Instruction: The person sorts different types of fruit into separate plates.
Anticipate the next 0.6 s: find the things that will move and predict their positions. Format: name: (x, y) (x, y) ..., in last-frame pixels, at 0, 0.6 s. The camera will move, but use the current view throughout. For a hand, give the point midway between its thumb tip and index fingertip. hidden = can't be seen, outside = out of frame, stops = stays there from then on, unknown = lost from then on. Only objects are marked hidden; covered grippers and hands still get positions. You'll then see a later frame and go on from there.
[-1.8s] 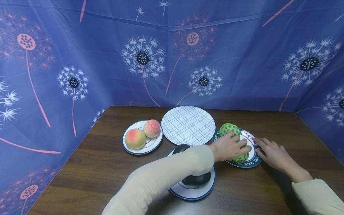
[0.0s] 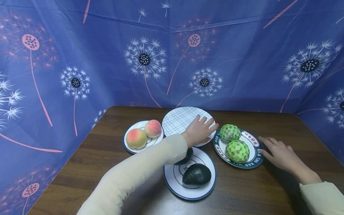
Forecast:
left hand: (218, 133) (192, 121)
right hand: (264, 145) (271, 143)

